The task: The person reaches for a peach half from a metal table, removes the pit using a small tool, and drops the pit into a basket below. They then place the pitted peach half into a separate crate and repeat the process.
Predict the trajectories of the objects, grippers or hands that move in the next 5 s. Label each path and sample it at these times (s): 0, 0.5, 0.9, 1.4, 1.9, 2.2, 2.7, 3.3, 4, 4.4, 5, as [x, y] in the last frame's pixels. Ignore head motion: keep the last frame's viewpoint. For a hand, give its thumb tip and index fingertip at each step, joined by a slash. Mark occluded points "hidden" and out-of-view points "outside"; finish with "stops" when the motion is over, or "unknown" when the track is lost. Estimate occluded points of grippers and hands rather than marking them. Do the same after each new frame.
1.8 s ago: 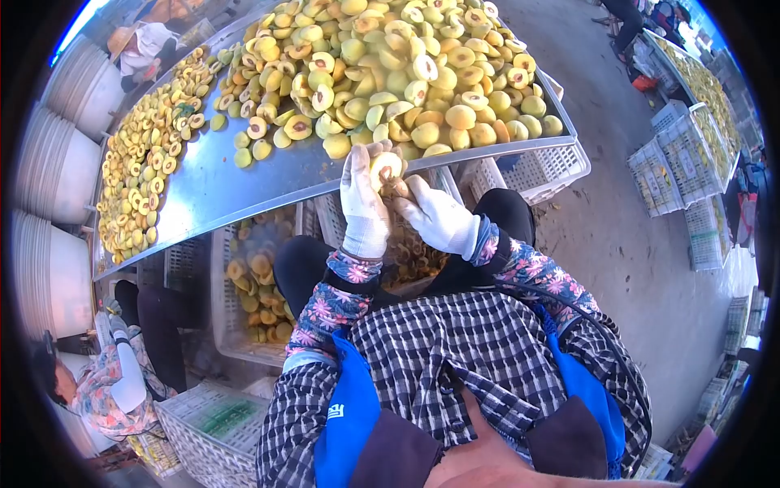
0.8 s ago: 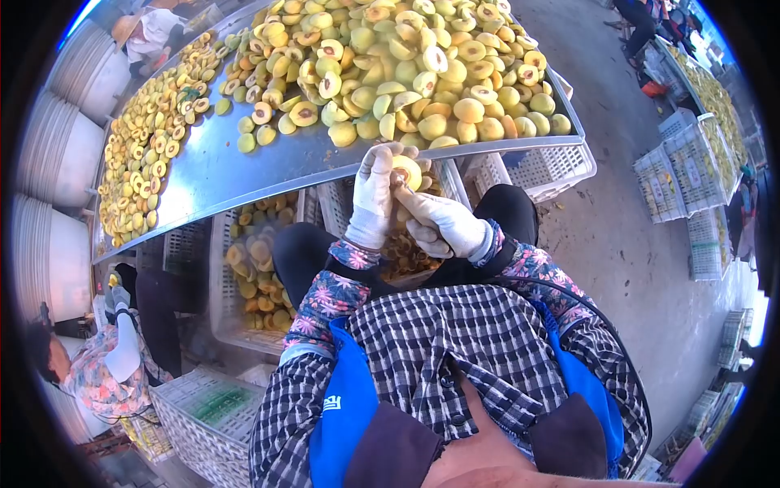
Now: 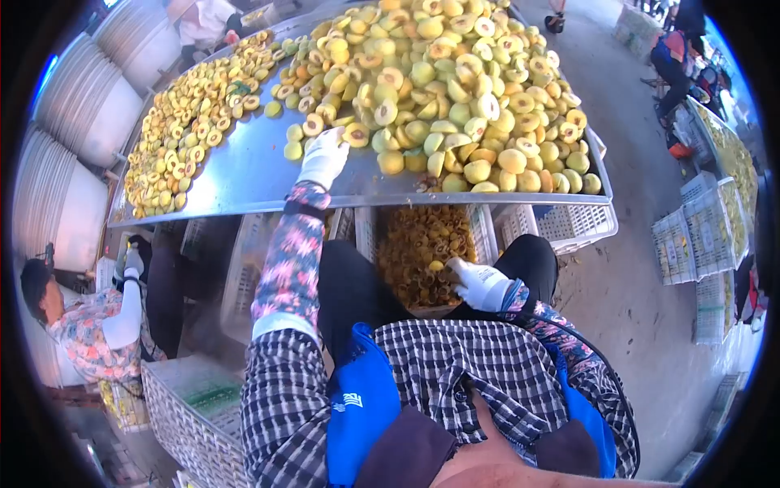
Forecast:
small pitting tool: [451, 264] [450, 255] [448, 180] [447, 177] [446, 195] [449, 204] [455, 209] [458, 214] [454, 264] [459, 250] [445, 202]
yellow peach half: [356, 134] [361, 139] [415, 157] [431, 169] [439, 177] [447, 181] [448, 197] [458, 193] hidden hidden hidden
yellow peach half: [391, 161] [391, 161] [391, 161] [391, 161] [391, 161] [391, 161] [391, 161] [391, 161] [394, 158] [383, 155] [430, 189]
left hand: [344, 145]/[336, 134] [368, 133]/[361, 127] [380, 129]/[407, 125] [400, 144]/[423, 134] [417, 158]/[427, 154] [431, 160]/[441, 159] [439, 167]/[456, 166] [437, 180]/[452, 168] [393, 168]/[370, 131] [372, 139]/[383, 141] [404, 166]/[432, 163]
right hand: [457, 288]/[452, 273] [455, 271]/[451, 248] [448, 201]/[455, 175] [448, 200]/[460, 177] [445, 218]/[458, 196] [446, 227]/[458, 204] [453, 225]/[454, 223] [466, 214]/[451, 237] [456, 277]/[460, 266] [462, 265]/[464, 254] [443, 223]/[454, 203]

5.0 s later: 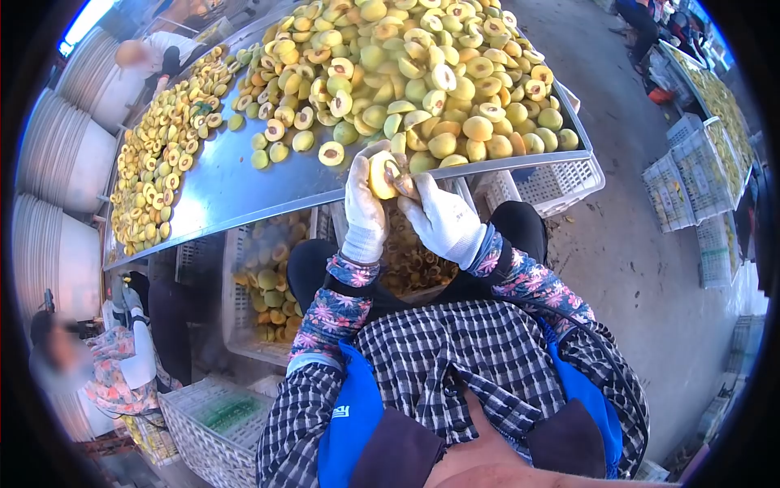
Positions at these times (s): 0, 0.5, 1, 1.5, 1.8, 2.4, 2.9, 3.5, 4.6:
small pitting tool: [403, 184] [405, 194] [412, 191] [417, 194] [414, 199] [406, 215] [430, 254] [431, 246] [409, 194]
yellow peach half: [384, 174] [387, 183] [394, 180] [405, 170] [407, 182] [397, 190] hidden hidden hidden
pale peach half: [330, 154] [330, 154] [330, 154] [330, 154] [330, 154] [330, 154] [330, 154] [330, 160] [390, 180]
left hand: [355, 156]/[385, 147] [360, 169]/[384, 152] [370, 173]/[387, 148] [389, 163]/[401, 153] [388, 155]/[407, 160] [371, 162]/[389, 168] [258, 198]/[253, 196] [339, 160]/[330, 148] [366, 160]/[388, 156]
right hand: [405, 206]/[414, 184] [407, 216]/[414, 194] [413, 213]/[420, 190] [417, 208]/[422, 196] [414, 212]/[412, 221] [407, 233]/[410, 221] [435, 270]/[431, 248] [437, 263]/[429, 241] [410, 213]/[419, 187]

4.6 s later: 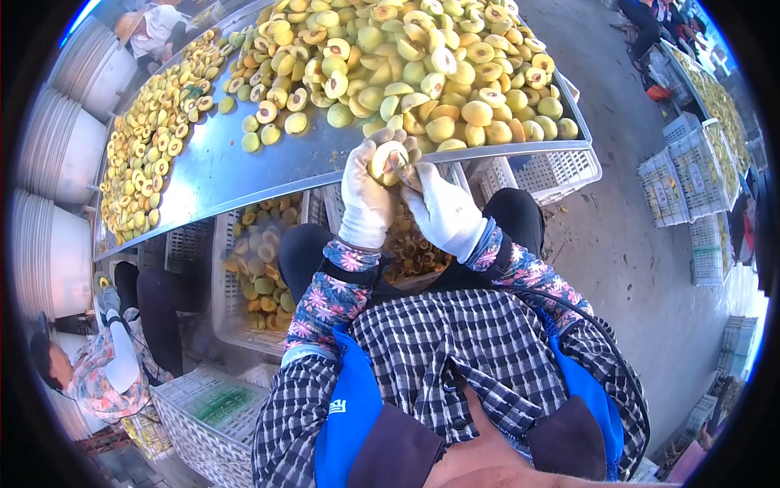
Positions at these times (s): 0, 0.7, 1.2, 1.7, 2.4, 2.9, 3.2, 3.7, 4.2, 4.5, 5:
small pitting tool: [407, 177] [409, 195] [438, 235] [425, 244] [396, 170] [407, 178] [417, 177] [414, 185] [414, 180] [419, 173] [419, 181]
pale peach half: [389, 162] [403, 172] hidden hidden hidden hidden hidden hidden hidden hidden hidden
yellow-green peach half: [340, 115] [340, 115] [340, 115] [331, 112] [367, 158] [391, 164] [395, 169] [397, 174] [398, 168] [401, 160] [396, 170]
left hand: [363, 141]/[386, 137] [381, 137]/[406, 153] [281, 187]/[279, 185] [351, 123]/[333, 102] [337, 132]/[376, 134] [365, 137]/[395, 140] [368, 136]/[401, 142] [378, 144]/[398, 148] [375, 141]/[396, 142] [377, 151]/[397, 135] [367, 145]/[397, 144]
right hand: [408, 197]/[418, 170] [411, 202]/[402, 212] [442, 250]/[434, 225] [431, 258]/[424, 237] [403, 193]/[408, 166] [410, 200]/[414, 178] [425, 190]/[427, 170] [420, 204]/[426, 187] [417, 201]/[422, 186] [421, 193]/[428, 177] [422, 200]/[428, 189]

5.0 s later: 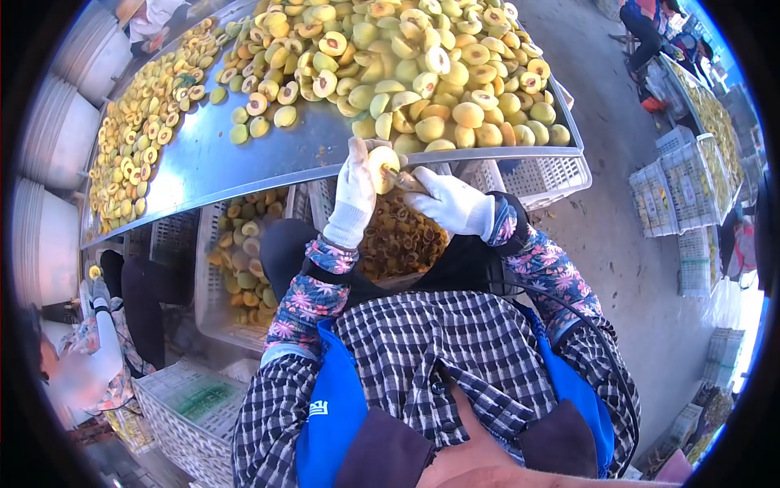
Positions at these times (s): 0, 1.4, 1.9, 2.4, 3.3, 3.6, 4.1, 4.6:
small pitting tool: [406, 181] [399, 198] [416, 236] [403, 240] [380, 167] [382, 177] [386, 189] [411, 232]
yellow peach half: [285, 116] [285, 116] [285, 116] [282, 111] [366, 145] [368, 160] [379, 168] hidden
left hand: [354, 141]/[385, 142] [365, 137]/[395, 153] [257, 190]/[256, 178] [303, 117]/[278, 100] [332, 127]/[362, 121] [340, 127]/[379, 140] [361, 132]/[388, 147] [238, 178]/[245, 181]
right hand: [407, 200]/[414, 189] [404, 204]/[403, 217] [420, 249]/[423, 234] [407, 252]/[414, 239] [378, 191]/[390, 166] [382, 199]/[391, 178] [397, 186]/[386, 216] [415, 246]/[418, 236]

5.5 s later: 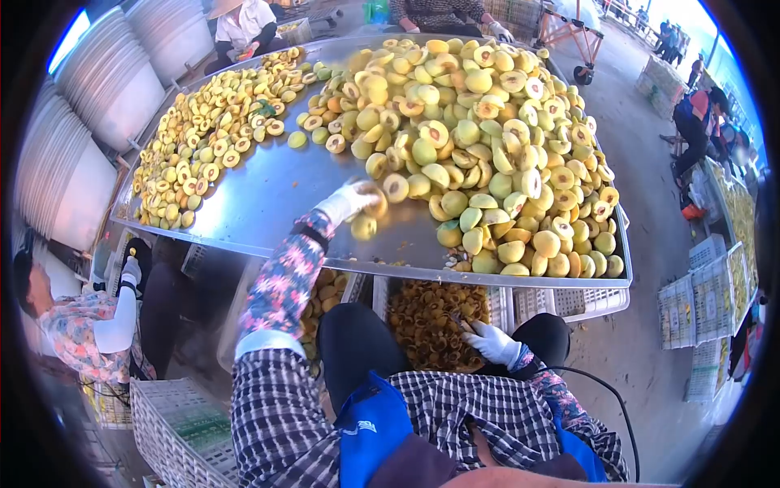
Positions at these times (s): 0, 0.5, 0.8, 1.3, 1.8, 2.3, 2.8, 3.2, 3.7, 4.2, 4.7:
small pitting tool: [464, 325] [461, 325] [467, 324] [494, 284] [480, 287] [482, 299] [475, 310] [472, 326] [474, 340] [489, 323] [509, 274]
yellow peach half: hidden [379, 156] [391, 171] [473, 262] [465, 275] [468, 278] [472, 283] [434, 273] hidden hidden hidden
orange-yellow peach half: [375, 205] [431, 245] [431, 245] [431, 245] [431, 245] [431, 245] [431, 245] [431, 245] [431, 245] [441, 242] [475, 275]
green peach half: [363, 227] [379, 250] stops
left hand: [379, 202]/[378, 190] [391, 165]/[373, 150] [390, 160]/[389, 158] [447, 242]/[468, 228] [441, 255]/[461, 242] [472, 273]/[472, 259] [470, 260]/[475, 262] [411, 245]/[426, 248] [407, 248]/[393, 231] [447, 240]/[436, 228] [460, 249]/[478, 243]
right hand: [464, 336]/[466, 330] [461, 336]/[463, 327] [463, 334]/[464, 324] [489, 300]/[504, 286] [479, 306]/[492, 294] [482, 310]/[471, 311] [475, 321]/[472, 320] [474, 346]/[477, 338] [478, 360]/[472, 336] [492, 346]/[490, 316] [497, 296]/[511, 272]

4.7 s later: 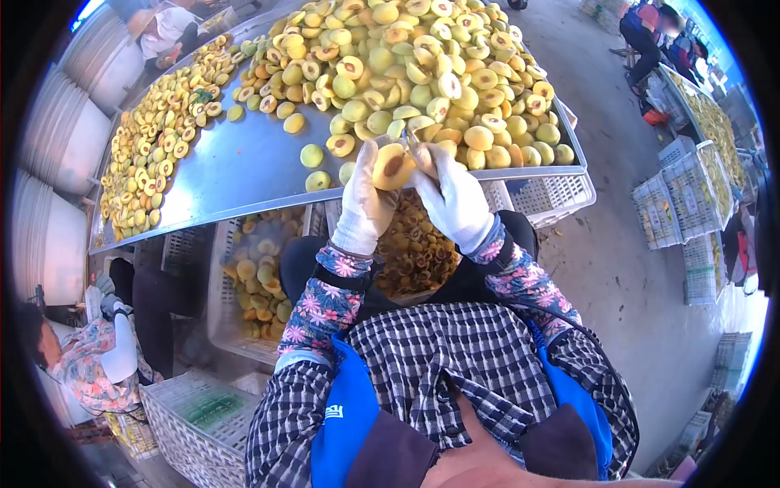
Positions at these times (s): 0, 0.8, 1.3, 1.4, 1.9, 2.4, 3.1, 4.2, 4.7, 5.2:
small pitting tool: [420, 155] [414, 184] [409, 191] [410, 194] [415, 204] [410, 225] [425, 249] [399, 185] [402, 193] [423, 228]
orange-yellow peach half: [391, 167] [394, 172] [395, 178] [398, 181] [405, 187] [388, 188] hidden hidden hidden hidden
yellow peach half: [340, 144] [340, 144] [340, 144] [340, 144] [340, 144] [340, 144] [346, 146] [384, 169] [394, 174] [362, 181]
left hand: [368, 144]/[390, 138] [371, 150]/[384, 142] [375, 151]/[390, 151] [383, 154]/[396, 153] [393, 156]/[408, 163] [380, 165]/[388, 166] [357, 144]/[338, 131] [357, 142]/[382, 149] [373, 143]/[395, 152] [353, 153]/[366, 158]
right hand: [416, 179]/[423, 153] [413, 203]/[425, 189] [410, 214]/[420, 189] [411, 218]/[419, 188] [420, 212]/[412, 224] [420, 234]/[414, 251] [430, 262]/[439, 255] [402, 207]/[411, 186] [408, 198]/[401, 218] [430, 239]/[429, 242]

